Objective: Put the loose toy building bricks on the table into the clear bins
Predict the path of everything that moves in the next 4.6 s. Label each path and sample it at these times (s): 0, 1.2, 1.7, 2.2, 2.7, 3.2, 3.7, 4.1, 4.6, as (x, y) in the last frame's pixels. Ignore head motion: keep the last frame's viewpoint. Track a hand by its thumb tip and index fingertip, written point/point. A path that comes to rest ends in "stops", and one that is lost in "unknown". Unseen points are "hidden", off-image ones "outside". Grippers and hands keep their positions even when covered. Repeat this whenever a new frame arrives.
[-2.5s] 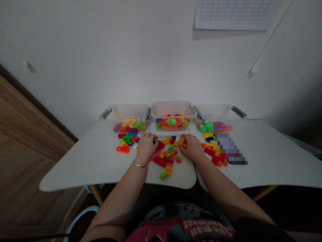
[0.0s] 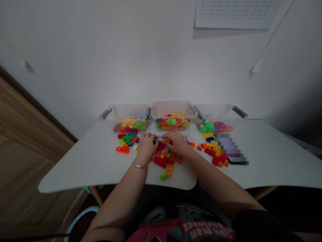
yellow brick: (166, 141) (169, 137) (185, 100) (177, 109) hidden hidden hidden hidden hidden
white brick: (179, 139) (179, 139) (179, 139) (179, 139) (179, 139) (181, 140) (181, 140) (182, 139) (191, 109)
right hand: (166, 142)/(162, 139) (171, 139)/(170, 136) (184, 104)/(187, 100) (181, 110)/(180, 107) (182, 112)/(179, 108) (181, 141)/(179, 137) (181, 144)/(180, 140) (181, 141)/(181, 137) (190, 114)/(194, 106)

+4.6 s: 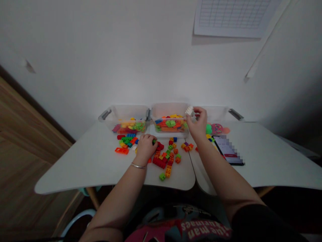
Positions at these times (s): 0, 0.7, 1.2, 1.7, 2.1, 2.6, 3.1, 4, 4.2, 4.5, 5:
white brick: (190, 111) (177, 112) hidden hidden hidden hidden hidden hidden hidden hidden hidden
bunch of red, orange and green bricks: (166, 157) (166, 157) (166, 157) (163, 156) (165, 151) (175, 145) stops
bunch of red, yellow and orange bricks: (212, 153) (212, 153) (212, 153) (212, 153) (212, 153) (212, 153) (212, 153) (212, 150) (210, 150) (203, 147) (197, 144)
left hand: (156, 141)/(156, 140) (156, 141)/(156, 140) (156, 141)/(156, 140) (152, 139)/(156, 139) (150, 138)/(155, 137) (147, 137)/(153, 136) (150, 136)/(154, 134) (158, 142)/(157, 137) (159, 142)/(159, 138) stops
right hand: (189, 115)/(193, 108) (177, 113)/(178, 110) (177, 110)/(175, 106) (157, 162)/(160, 145) (162, 156)/(163, 142) (154, 170)/(155, 152) (164, 149)/(165, 141) (199, 147)/(204, 141) (197, 147)/(202, 141) (191, 145)/(192, 140) (201, 148)/(201, 141)

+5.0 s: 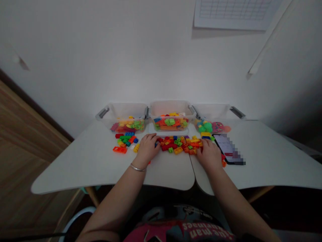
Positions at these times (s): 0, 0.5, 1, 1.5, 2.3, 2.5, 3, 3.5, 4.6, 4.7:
small yellow brick: hidden (203, 146) (203, 141) (199, 101) hidden hidden hidden hidden hidden hidden
long red brick: hidden hidden hidden hidden hidden hidden (166, 141) (165, 140) (157, 107) (158, 108)
bunch of red, yellow and orange bricks: (196, 145) (202, 148) stops
left hand: (159, 142)/(160, 138) (158, 143)/(159, 139) (158, 142)/(159, 138) (158, 143)/(160, 138) (159, 145)/(161, 140) (159, 145)/(162, 140) (165, 150)/(164, 147) (161, 145)/(163, 142) (154, 112)/(153, 108) (157, 112)/(156, 108)
right hand: (201, 147)/(201, 140) (199, 144)/(198, 139) (201, 143)/(201, 137) (196, 104)/(200, 95) (180, 109)/(180, 108) (181, 113)/(179, 109) (172, 151)/(170, 143) (176, 150)/(173, 141) stops

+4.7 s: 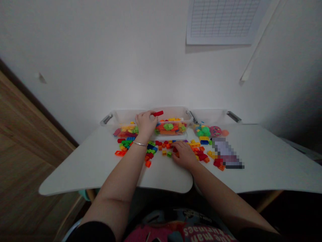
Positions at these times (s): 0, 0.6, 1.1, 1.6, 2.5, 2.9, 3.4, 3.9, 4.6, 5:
small blue brick: (155, 148) (155, 148) (155, 148) (157, 148) (157, 134) (159, 116) hidden hidden hidden hidden
left hand: (156, 117)/(155, 114) (155, 123)/(156, 117) (156, 150)/(155, 146) (158, 150)/(157, 147) (158, 137)/(158, 131) (159, 118)/(161, 116) (158, 117)/(160, 115) (151, 143)/(149, 140) (158, 147)/(153, 145) (160, 149)/(156, 146)

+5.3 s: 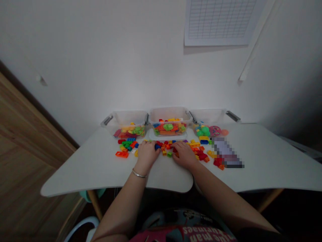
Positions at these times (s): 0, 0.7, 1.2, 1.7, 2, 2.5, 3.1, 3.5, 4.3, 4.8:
dark blue brick: (157, 146) (157, 115) (157, 117) (155, 121) stops
bunch of green, blue and orange bricks: (127, 147) (127, 147) (127, 147) (127, 147) (127, 147) (126, 145) (135, 146) (142, 146) (147, 147) (147, 147)
left hand: (159, 149)/(156, 146) (157, 120)/(155, 110) (160, 118)/(150, 111) (160, 121)/(151, 108) (149, 133)/(147, 130) (135, 141)/(125, 137) (144, 145)/(136, 139) (151, 147)/(146, 139) (161, 154)/(155, 141) (159, 160)/(156, 145)

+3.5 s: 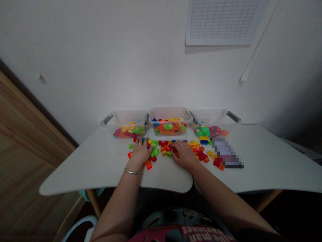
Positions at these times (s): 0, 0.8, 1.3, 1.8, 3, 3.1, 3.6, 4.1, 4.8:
small orange brick: (149, 165) (149, 165) (149, 165) (149, 165) (164, 158) (165, 158) (167, 154) (178, 116) hidden
left hand: (151, 146)/(146, 138) (161, 154)/(155, 141) (159, 159)/(156, 144) (157, 148)/(156, 141) (145, 142)/(139, 136) (147, 144)/(140, 138) (149, 145)/(146, 139) (151, 147)/(149, 140) (150, 147)/(149, 140)
right hand: (173, 153)/(170, 147) (173, 153)/(170, 146) (173, 152)/(170, 146) (166, 159)/(162, 155) (164, 161)/(161, 154) (165, 161)/(162, 153) (167, 156)/(163, 153) (178, 119)/(178, 115) (175, 115)/(175, 109)

